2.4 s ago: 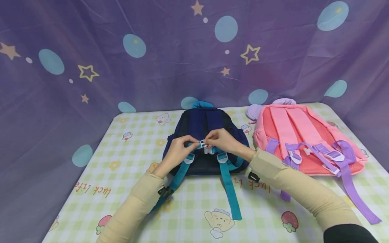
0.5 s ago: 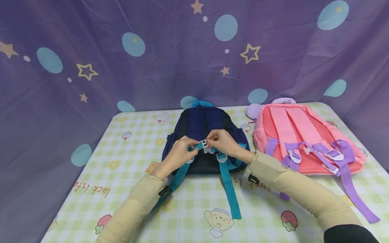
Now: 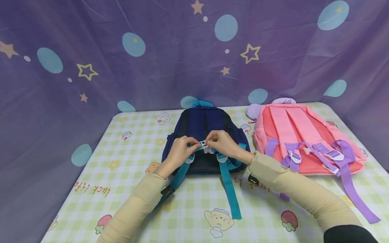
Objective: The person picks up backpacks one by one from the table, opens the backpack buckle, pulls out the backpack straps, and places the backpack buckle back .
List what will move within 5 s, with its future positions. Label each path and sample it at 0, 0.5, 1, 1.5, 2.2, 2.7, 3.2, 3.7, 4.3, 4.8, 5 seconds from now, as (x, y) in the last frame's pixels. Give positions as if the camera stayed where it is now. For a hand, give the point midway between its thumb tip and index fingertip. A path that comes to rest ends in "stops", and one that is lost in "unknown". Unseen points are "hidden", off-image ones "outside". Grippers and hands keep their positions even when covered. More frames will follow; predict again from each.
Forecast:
teal chest strap with white buckle: (202, 144) (202, 144) (204, 144) (206, 146) (205, 148) (205, 151) (205, 152) (205, 154) (205, 154) (204, 158) (204, 159)
right hand: (201, 143) (201, 143) (204, 143) (206, 145) (206, 146) (205, 149) (205, 151) (205, 153) (206, 153) (205, 156) (205, 157)

